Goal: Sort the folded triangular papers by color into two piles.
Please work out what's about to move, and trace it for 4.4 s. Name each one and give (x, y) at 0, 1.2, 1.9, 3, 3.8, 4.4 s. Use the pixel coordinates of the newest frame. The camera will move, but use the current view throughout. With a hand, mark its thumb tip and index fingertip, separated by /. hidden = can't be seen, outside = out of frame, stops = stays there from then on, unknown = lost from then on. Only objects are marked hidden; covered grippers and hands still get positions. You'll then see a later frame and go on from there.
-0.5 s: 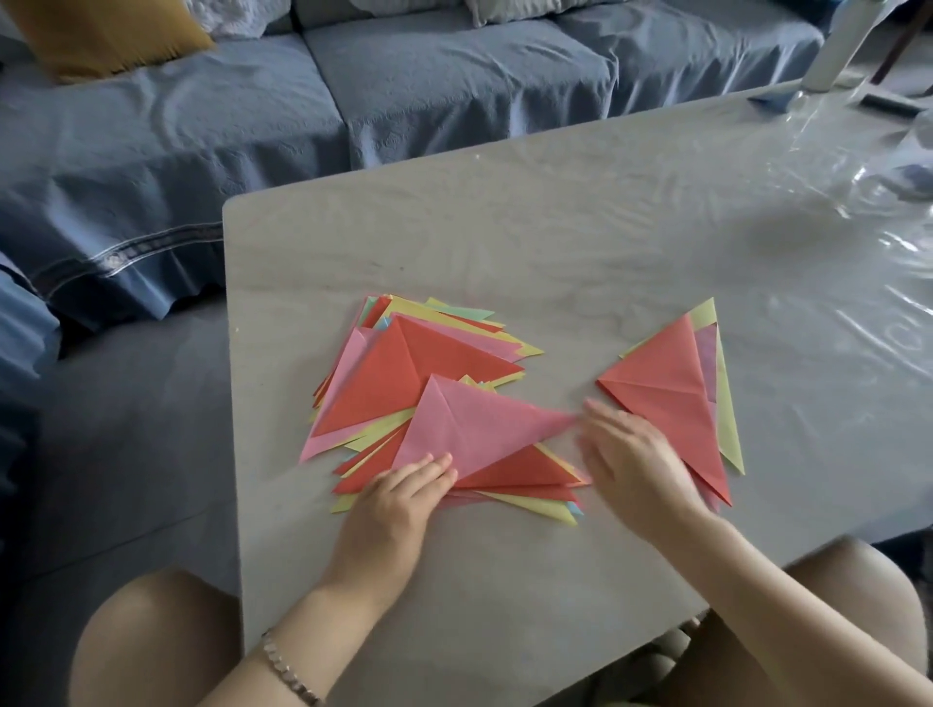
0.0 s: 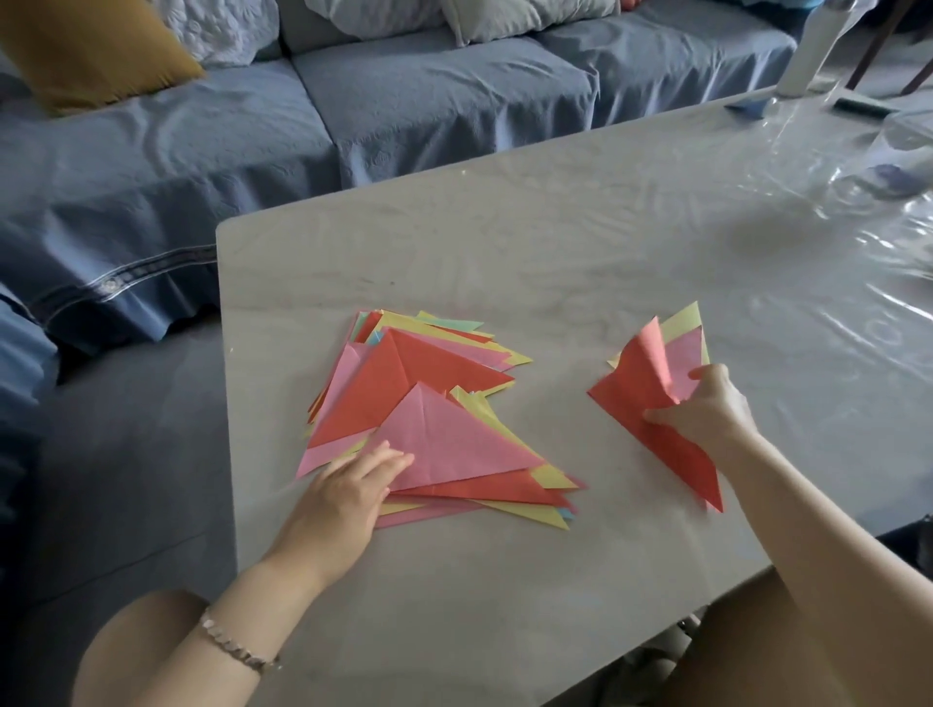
red folded paper triangle: (652, 404) (458, 436) (492, 422) stops
pink folded paper triangle: (685, 361) (685, 361) (662, 394) (414, 435) (440, 425) (440, 425)
yellow folded paper triangle: (685, 324) (685, 324) (685, 324) (685, 324) (685, 324) (671, 369)
left hand: (372, 504)/(405, 463) (463, 507)/(438, 482) (425, 493)/(388, 503) (421, 486)/(421, 470) (417, 474)/(367, 456) (461, 495)/(450, 489)
right hand: (644, 411)/(692, 379) (466, 508)/(481, 467) (644, 406)/(698, 396) (475, 456)/(467, 439) (559, 469)/(556, 440) (669, 383)/(709, 363)

